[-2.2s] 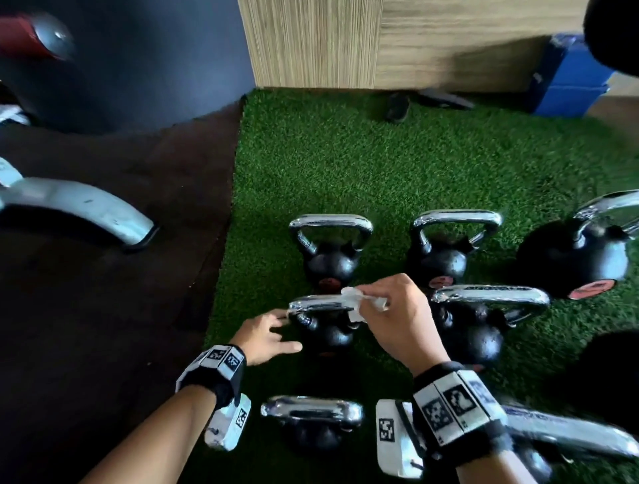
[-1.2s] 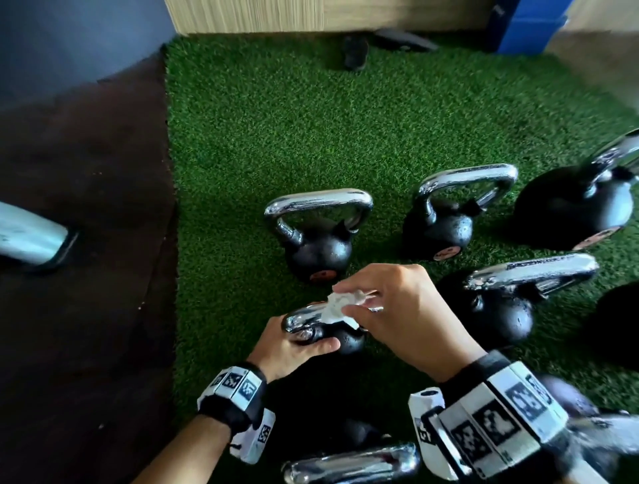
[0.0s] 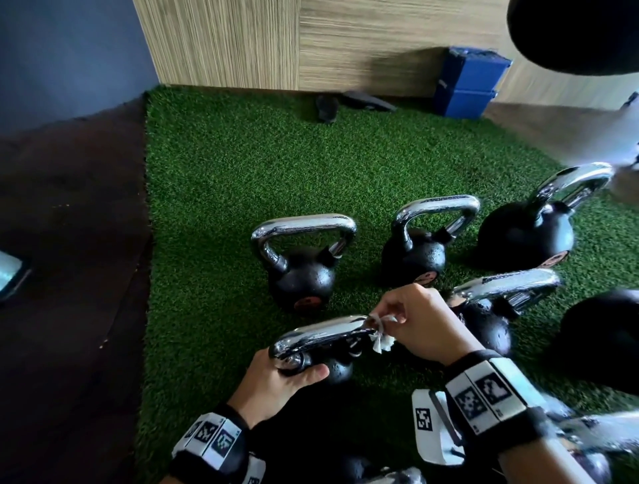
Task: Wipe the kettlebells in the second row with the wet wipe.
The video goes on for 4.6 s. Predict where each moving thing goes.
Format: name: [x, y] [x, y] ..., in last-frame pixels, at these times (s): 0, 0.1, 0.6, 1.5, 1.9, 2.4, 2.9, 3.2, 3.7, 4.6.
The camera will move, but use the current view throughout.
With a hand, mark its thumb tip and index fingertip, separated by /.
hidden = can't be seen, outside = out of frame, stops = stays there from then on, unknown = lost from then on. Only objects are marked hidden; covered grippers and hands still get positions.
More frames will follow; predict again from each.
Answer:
white wet wipe: [382, 334] [379, 339] [377, 300] [349, 328] [307, 340] [279, 374] [287, 359] [312, 317] [319, 306] [339, 371]
small black kettlebell with chrome handle: [326, 352] [324, 352] [323, 356] [345, 355] [337, 349] [324, 351] [329, 350] [330, 348] [334, 346] [335, 349]
left hand: [326, 371]/[321, 336] [326, 370]/[319, 334] [259, 325]/[279, 301] [346, 330]/[356, 326] [297, 353]/[307, 330] [276, 380]/[275, 360] [291, 362]/[286, 346] [316, 315]/[308, 301] [320, 307]/[320, 292] [340, 376]/[332, 361]
right hand: [373, 324]/[374, 324] [372, 332]/[372, 328] [379, 298]/[380, 283] [367, 381]/[365, 347] [344, 367]/[352, 349] [344, 365]/[351, 346] [355, 381]/[374, 368] [360, 372]/[359, 380] [329, 356]/[328, 340] [330, 357]/[334, 352]

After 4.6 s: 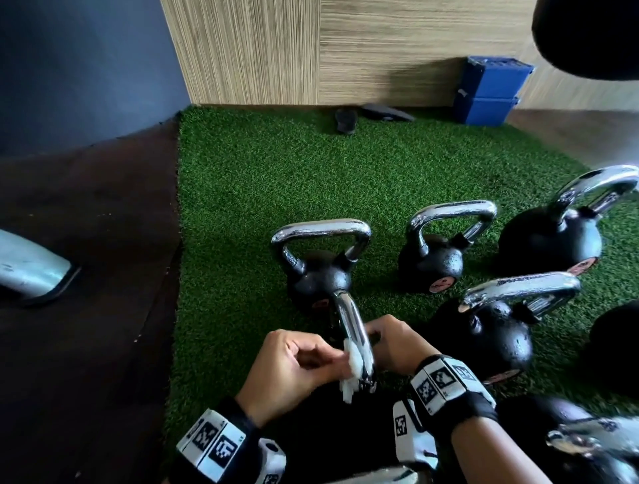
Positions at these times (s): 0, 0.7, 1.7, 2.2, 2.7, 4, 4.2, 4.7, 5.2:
white wet wipe: [351, 367] [342, 380] [368, 306] [357, 314] [358, 295] [342, 370] [349, 365] [347, 366] [353, 359]
small black kettlebell with chrome handle: [349, 349] [345, 347] [344, 354] [339, 346] [340, 346] [331, 336] [336, 343] stops
left hand: [352, 372]/[345, 358] [344, 376]/[344, 367] [365, 418]/[322, 309] [348, 384]/[349, 303] [347, 385]/[343, 302] [340, 379]/[340, 325] [344, 383]/[348, 311] [344, 387]/[346, 313] [344, 389]/[356, 318]
right hand: [345, 357]/[348, 351] [352, 357]/[344, 346] [368, 312]/[367, 295] [349, 319]/[353, 310] [357, 297]/[356, 283] [336, 358]/[337, 346] [348, 358]/[337, 344] [343, 355]/[338, 363] [346, 355]/[326, 342]

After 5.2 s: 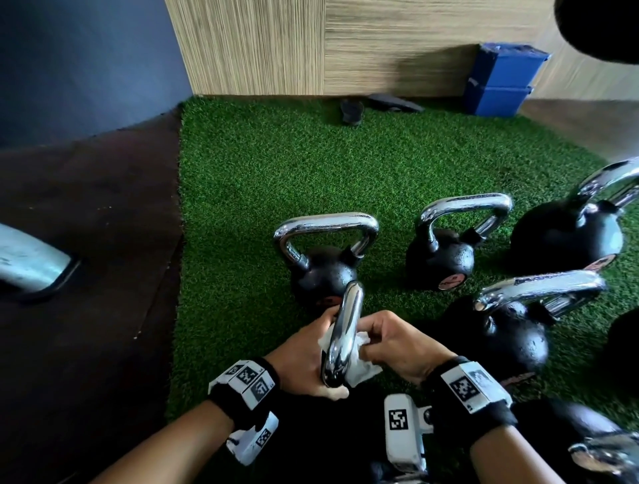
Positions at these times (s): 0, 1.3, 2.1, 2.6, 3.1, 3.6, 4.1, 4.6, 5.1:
white wet wipe: [359, 361] [335, 324] [386, 334] [410, 341] [367, 215] [327, 218] [342, 222] [377, 236] [371, 255]
small black kettlebell with chrome handle: [341, 344] [345, 349] [346, 353] [345, 360] [350, 297] stops
black kettlebell with chrome handle: [326, 261] [326, 261] [326, 261] [326, 261] [327, 255] [314, 254] [320, 256] [326, 261] [326, 263]
left hand: [349, 391]/[362, 317] [355, 389]/[362, 309] [325, 371]/[339, 319] [311, 391]/[324, 324] [325, 300]/[320, 266] [328, 294]/[318, 263] [328, 294]/[318, 259] [329, 294]/[320, 260] [331, 292]/[326, 255]
right hand: [352, 357]/[332, 342] [351, 316]/[356, 335] [388, 323]/[381, 314] [412, 328]/[398, 333] [370, 207]/[362, 199] [326, 217]/[323, 215] [347, 218]/[335, 210] [383, 234]/[373, 219] [374, 256]/[366, 245]

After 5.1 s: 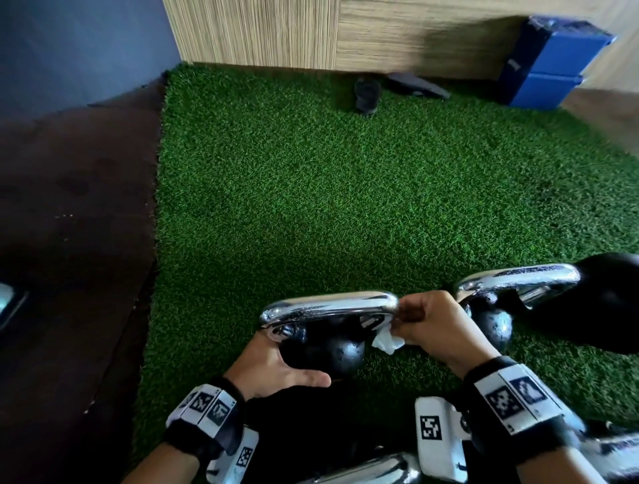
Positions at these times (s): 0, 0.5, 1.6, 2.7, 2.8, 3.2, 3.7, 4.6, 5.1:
white wet wipe: [387, 337] [365, 303] [295, 303] [276, 340] [281, 324] [318, 283] [322, 283] [311, 364] [309, 373]
left hand: [331, 383]/[327, 325] [272, 290]/[282, 264] [296, 307]/[293, 314] [274, 334]/[273, 326] [281, 314]/[282, 310] [325, 278]/[325, 248] [327, 267]/[328, 259] [317, 363]/[317, 354] [319, 375]/[319, 362]
right hand: [390, 334]/[382, 326] [371, 300]/[366, 271] [356, 348]/[366, 323] [372, 359]/[387, 344] [386, 358]/[395, 357] [347, 354]/[343, 343] [337, 328]/[340, 322] [342, 334]/[331, 310] [343, 336]/[333, 307]

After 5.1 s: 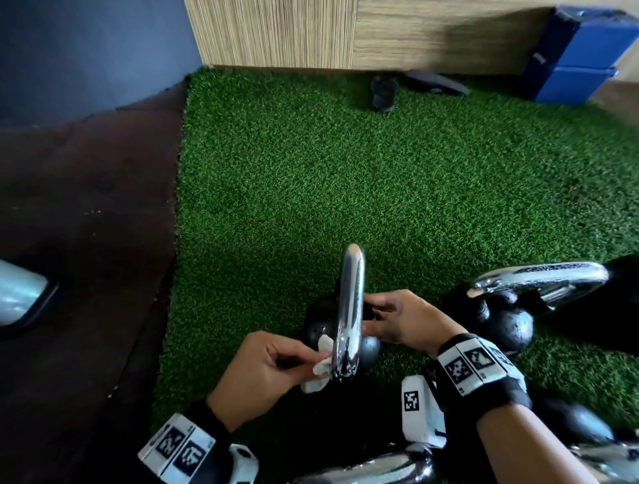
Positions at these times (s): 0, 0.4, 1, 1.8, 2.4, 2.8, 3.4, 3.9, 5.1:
white wet wipe: [321, 365] [305, 297] [345, 269] [366, 257] [360, 261] [343, 292] [349, 329] [328, 345] [336, 278]
black kettlebell with chrome handle: [344, 324] [348, 330] [348, 330] [347, 324] [345, 310] [339, 304] [340, 311] [340, 320] [343, 326]
left hand: [330, 367]/[331, 354] [297, 285]/[303, 272] [329, 273]/[336, 268] [356, 341]/[352, 282] [344, 368]/[350, 285] [349, 356]/[360, 292] [340, 370]/[356, 298] [341, 376]/[352, 282] [353, 373]/[352, 274]
right hand: [355, 331]/[346, 303] [372, 279]/[375, 255] [347, 270]/[348, 249] [374, 264]/[370, 250] [369, 262]/[364, 250] [341, 296]/[344, 283] [347, 330]/[340, 323] [342, 344]/[334, 348] [345, 284]/[352, 283]

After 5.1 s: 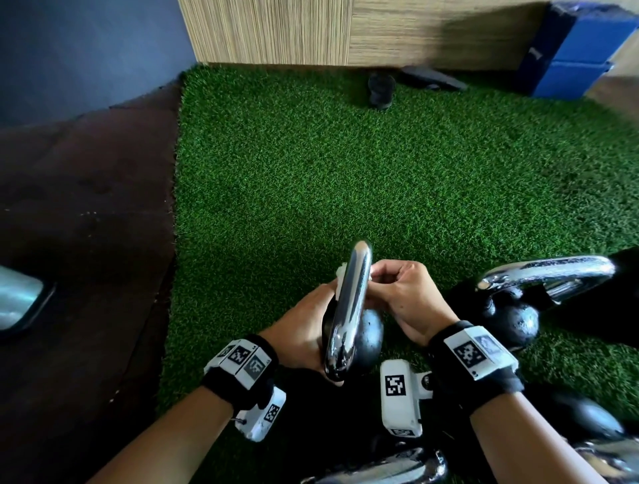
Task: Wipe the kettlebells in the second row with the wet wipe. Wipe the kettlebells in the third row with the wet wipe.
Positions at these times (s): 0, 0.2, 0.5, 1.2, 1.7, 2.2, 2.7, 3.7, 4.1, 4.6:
white wet wipe: [342, 276] [343, 267] [342, 272] [375, 267] [402, 314] [542, 253] outside [591, 267] [596, 272] [603, 268]
left hand: [361, 372]/[356, 271] [357, 372]/[355, 272] [365, 365]/[357, 273] [367, 366]/[337, 280] [315, 339]/[303, 332] [348, 241]/[382, 216] [505, 275]/[479, 250] [528, 320]/[475, 289] [512, 321]/[471, 293] [500, 319]/[458, 290]
right hand: [352, 283]/[359, 281] [354, 271]/[364, 271] [359, 271]/[365, 278] [372, 260]/[345, 233] [394, 309]/[395, 283] [546, 253]/[523, 247] outside [592, 257]/[571, 246] [599, 244]/[584, 250] [622, 249]/[599, 251]

